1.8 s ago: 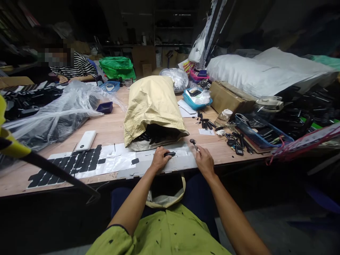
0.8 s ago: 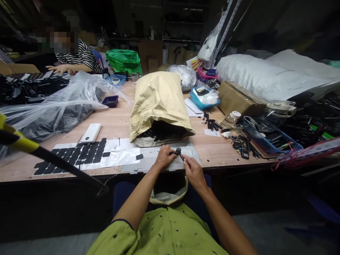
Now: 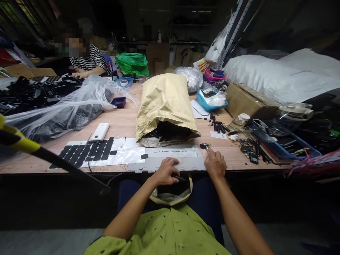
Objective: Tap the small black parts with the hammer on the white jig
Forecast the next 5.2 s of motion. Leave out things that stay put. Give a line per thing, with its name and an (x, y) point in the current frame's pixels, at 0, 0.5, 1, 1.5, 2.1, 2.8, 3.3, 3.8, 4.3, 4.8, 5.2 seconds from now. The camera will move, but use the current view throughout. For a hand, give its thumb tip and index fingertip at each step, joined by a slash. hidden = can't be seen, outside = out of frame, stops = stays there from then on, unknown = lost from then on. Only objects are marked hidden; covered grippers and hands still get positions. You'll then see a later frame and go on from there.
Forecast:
small hammer: (207, 148) (205, 148) (205, 148) (204, 148) (187, 155) (205, 150) (208, 149) (206, 148) (205, 148) stops
small black plastic part: hidden hidden (166, 146) (178, 152) (178, 153) (182, 154) (181, 175) (174, 177) hidden hidden hidden
left hand: (177, 182)/(179, 177) (162, 140)/(163, 137) (165, 148)/(166, 145) (178, 155)/(179, 152) (179, 155)/(180, 153) (183, 157)/(183, 153) (180, 179)/(181, 173) (176, 181)/(177, 176) (165, 141)/(167, 138) (176, 155)/(175, 153) (176, 155)/(176, 153)
right hand: (209, 155)/(207, 150) (208, 155)/(206, 149) (207, 154)/(206, 149) (207, 154)/(204, 149) (192, 161)/(187, 155) (208, 156)/(204, 152) (209, 154)/(207, 149) (209, 154)/(207, 149) (207, 154)/(205, 149) stops

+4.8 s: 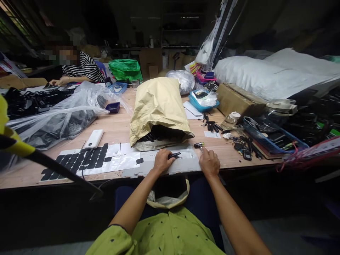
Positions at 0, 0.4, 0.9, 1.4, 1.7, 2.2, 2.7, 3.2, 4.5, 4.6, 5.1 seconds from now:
small hammer: (201, 147) (199, 148) (185, 156) (178, 159) (199, 152) (200, 149) (200, 149) (198, 149) (184, 156) (181, 156) (202, 151)
small black plastic part: (174, 155) (175, 155) (175, 155) (176, 155) (177, 155) (174, 177) hidden hidden hidden hidden hidden
small black plastic part: hidden hidden hidden hidden hidden hidden hidden (167, 144) (177, 155) (175, 155) (178, 156)
left hand: (173, 157)/(172, 155) (173, 157)/(173, 155) (174, 157)/(175, 155) (174, 157)/(176, 156) (175, 159)/(176, 156) (172, 180)/(173, 175) (162, 144)/(162, 141) (167, 147)/(167, 144) (175, 158)/(176, 155) stops
right hand: (203, 154)/(201, 149) (203, 154)/(200, 149) (188, 162)/(183, 157) (183, 164)/(177, 159) (200, 158)/(196, 154) (204, 155)/(202, 150) (202, 156)/(200, 150) (201, 155)/(199, 150) (186, 162)/(181, 156) (184, 163)/(179, 157) (205, 158)/(202, 152)

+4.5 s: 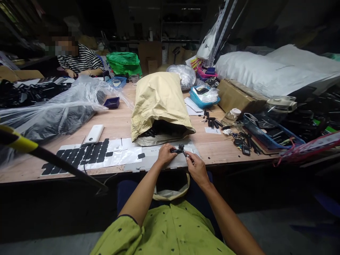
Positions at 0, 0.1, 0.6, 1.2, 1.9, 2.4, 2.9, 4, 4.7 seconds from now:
small hammer: (184, 152) (181, 151) (202, 147) (203, 144) (201, 143) (202, 143) (201, 143) (180, 152) (204, 144)
small black plastic part: (177, 151) (175, 151) (178, 151) (173, 175) hidden hidden hidden hidden hidden
left hand: (175, 154)/(176, 151) (174, 154)/(176, 151) (176, 154)/(177, 151) (171, 179)/(174, 173) (150, 135)/(154, 135) (174, 149)/(176, 146) (174, 151)/(174, 148) (176, 151)/(176, 149) (176, 153)/(176, 150)
right hand: (186, 158)/(181, 152) (184, 158)/(180, 152) (205, 153)/(201, 148) (206, 149)/(204, 144) (204, 150)/(203, 144) (203, 150)/(203, 144) (204, 149)/(202, 144) (183, 157)/(178, 152) (206, 149)/(205, 145)

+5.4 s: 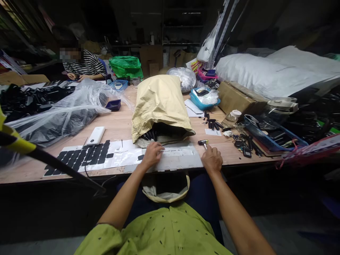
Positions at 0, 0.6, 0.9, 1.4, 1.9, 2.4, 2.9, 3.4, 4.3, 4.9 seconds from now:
small hammer: (205, 145) (204, 145) (204, 145) (204, 146) (185, 153) (181, 154) (204, 145) (202, 145) stops
small black plastic part: hidden (161, 139) (175, 150) (175, 151) (175, 150) (176, 151) (177, 152) (176, 165) hidden hidden
small black plastic part: hidden hidden hidden hidden hidden hidden hidden hidden (147, 134) (153, 138)
left hand: (161, 153)/(165, 151) (159, 142)/(162, 139) (176, 153)/(176, 150) (176, 153)/(176, 150) (177, 153)/(177, 150) (178, 153)/(179, 151) (178, 155)/(178, 152) (176, 168)/(176, 165) (147, 135)/(145, 137) (156, 142)/(155, 140)
right hand: (206, 151)/(206, 146) (205, 152)/(205, 146) (205, 151)/(205, 146) (205, 153)/(202, 147) (188, 159)/(183, 153) (185, 159)/(180, 154) (207, 152)/(204, 147) (204, 150)/(203, 145) stops

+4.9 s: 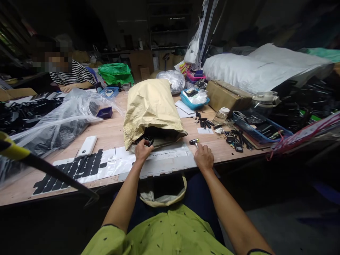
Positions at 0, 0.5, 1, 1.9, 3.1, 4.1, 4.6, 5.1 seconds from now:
small hammer: (196, 144) (196, 143) (181, 155) (176, 155) (196, 144) (196, 144) (192, 146) (180, 155)
small black plastic part: (148, 142) (170, 155) (170, 156) (171, 154) hidden hidden hidden hidden
left hand: (152, 146)/(150, 145) (170, 158)/(170, 155) (170, 158)/(171, 155) (171, 158)/(171, 150) (165, 180)/(169, 173) (166, 153)/(167, 151) (170, 155)/(171, 152) (171, 155)/(172, 152)
right hand: (198, 150)/(197, 145) (199, 150)/(197, 145) (186, 161)/(180, 156) (181, 161)/(175, 156) (200, 150)/(199, 145) (198, 150)/(197, 145) (195, 153)/(191, 148) (183, 159)/(178, 154)

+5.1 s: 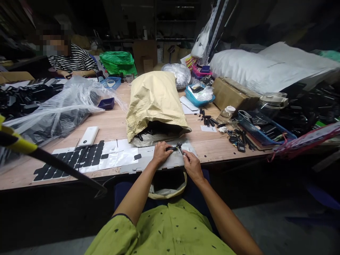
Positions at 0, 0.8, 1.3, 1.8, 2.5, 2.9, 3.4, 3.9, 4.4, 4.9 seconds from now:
small hammer: (181, 150) (198, 144) (197, 142) (196, 142) (195, 141) (195, 142) (188, 146) (180, 151) (180, 150) (196, 143)
small black plastic part: (172, 148) (172, 149) (170, 166) hidden hidden hidden hidden hidden hidden hidden
left hand: (172, 150)/(173, 147) (173, 151)/(174, 147) (169, 171)/(171, 167) (143, 140)/(147, 138) (168, 150)/(170, 147) (167, 151)/(168, 148) (170, 151)/(171, 148) (171, 151)/(172, 148) stops
right hand: (184, 155)/(179, 150) (201, 149)/(198, 145) (200, 148)/(198, 144) (199, 148)/(198, 143) (198, 148)/(197, 143) (197, 148)/(196, 143) (190, 152)/(186, 147) (184, 155)/(179, 150) (183, 155)/(178, 150) (200, 148)/(198, 144)

